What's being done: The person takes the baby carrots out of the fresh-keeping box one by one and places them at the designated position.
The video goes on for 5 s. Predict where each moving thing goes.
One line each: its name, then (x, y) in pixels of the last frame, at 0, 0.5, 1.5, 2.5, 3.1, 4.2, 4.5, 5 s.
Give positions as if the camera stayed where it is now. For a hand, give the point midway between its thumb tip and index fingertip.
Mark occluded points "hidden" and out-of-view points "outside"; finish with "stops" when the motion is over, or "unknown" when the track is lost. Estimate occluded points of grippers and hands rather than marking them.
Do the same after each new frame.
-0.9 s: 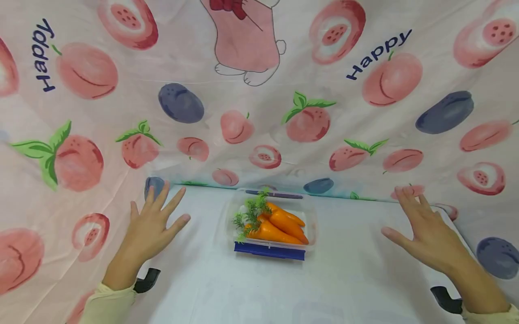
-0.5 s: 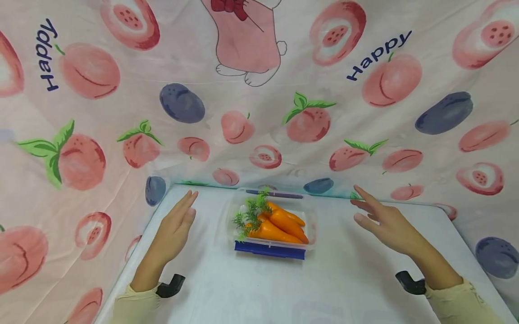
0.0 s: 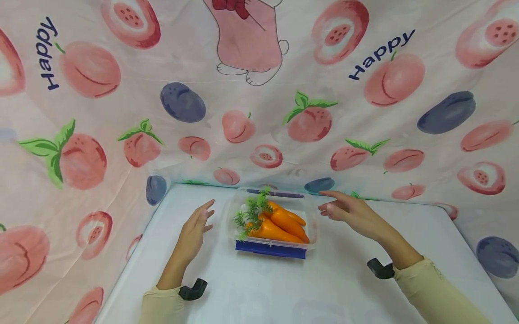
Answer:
orange carrot with green top: (277, 233) (277, 233) (281, 234) (282, 234) (288, 229) (295, 218) (298, 215) (307, 213)
left hand: (213, 205) (227, 204) (233, 203) stops
right hand: (322, 202) (293, 208) (267, 225) (264, 231) (267, 219) (281, 201) (287, 193) (301, 189)

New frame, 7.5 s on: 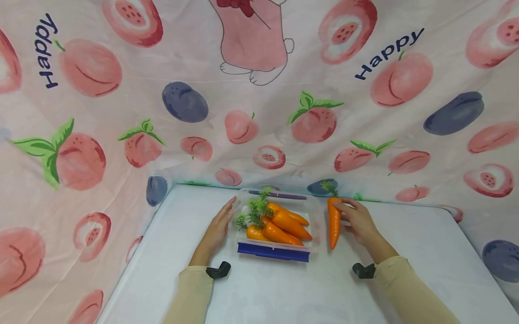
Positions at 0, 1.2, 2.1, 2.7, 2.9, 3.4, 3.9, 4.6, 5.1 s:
right hand: (336, 200) (334, 210) (332, 211) (332, 211) (332, 211) (334, 210) (338, 206) (327, 200) (308, 199)

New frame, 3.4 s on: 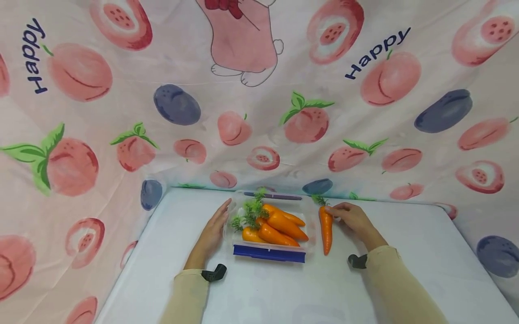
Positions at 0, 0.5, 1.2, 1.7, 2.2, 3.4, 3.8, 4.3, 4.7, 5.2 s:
right hand: (329, 210) (333, 206) (322, 200) (302, 199) (285, 204) (272, 215) (273, 217) (273, 218) (273, 216) (273, 210)

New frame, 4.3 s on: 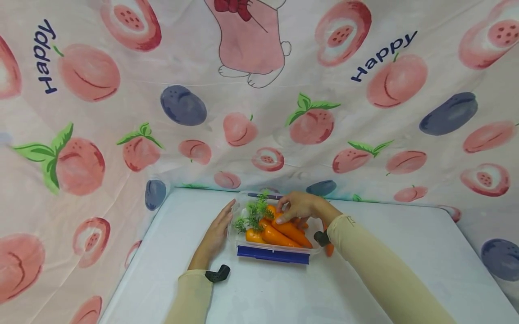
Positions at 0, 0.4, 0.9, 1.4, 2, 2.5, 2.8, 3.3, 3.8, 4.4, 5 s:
orange carrot with green top: (291, 229) (291, 228) (290, 225) (293, 217) (307, 209) (322, 206) (330, 206) (340, 212) (347, 220) (347, 226) (344, 229)
right hand: (277, 218) (277, 217) (277, 210) (285, 198) (303, 186) (320, 184) (329, 184) (340, 188) (347, 196) (348, 205) (344, 209)

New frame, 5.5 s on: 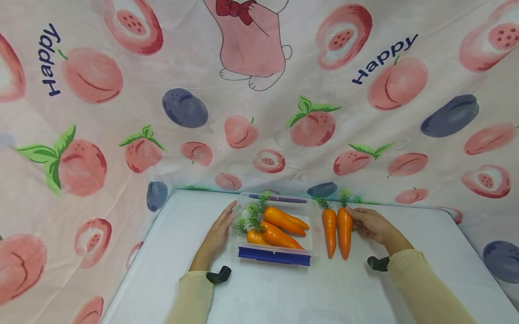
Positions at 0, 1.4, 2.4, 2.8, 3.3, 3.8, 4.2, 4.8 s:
orange carrot with green top: (345, 231) (342, 232) (340, 220) stops
right hand: (344, 212) (343, 215) (347, 214) (345, 210) (333, 206) (318, 206) (304, 208) (283, 217)

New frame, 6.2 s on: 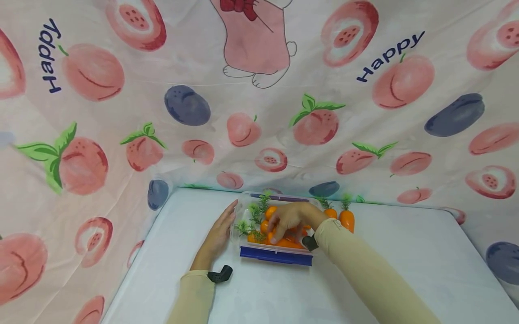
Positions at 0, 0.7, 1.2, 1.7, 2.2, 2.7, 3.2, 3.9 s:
orange carrot with green top: (283, 240) (283, 239) (287, 235) (292, 234) (299, 228) (308, 226) (318, 221) (336, 214)
right hand: (270, 237) (269, 233) (272, 225) (275, 218) (284, 212) (296, 205) (310, 198) (332, 188)

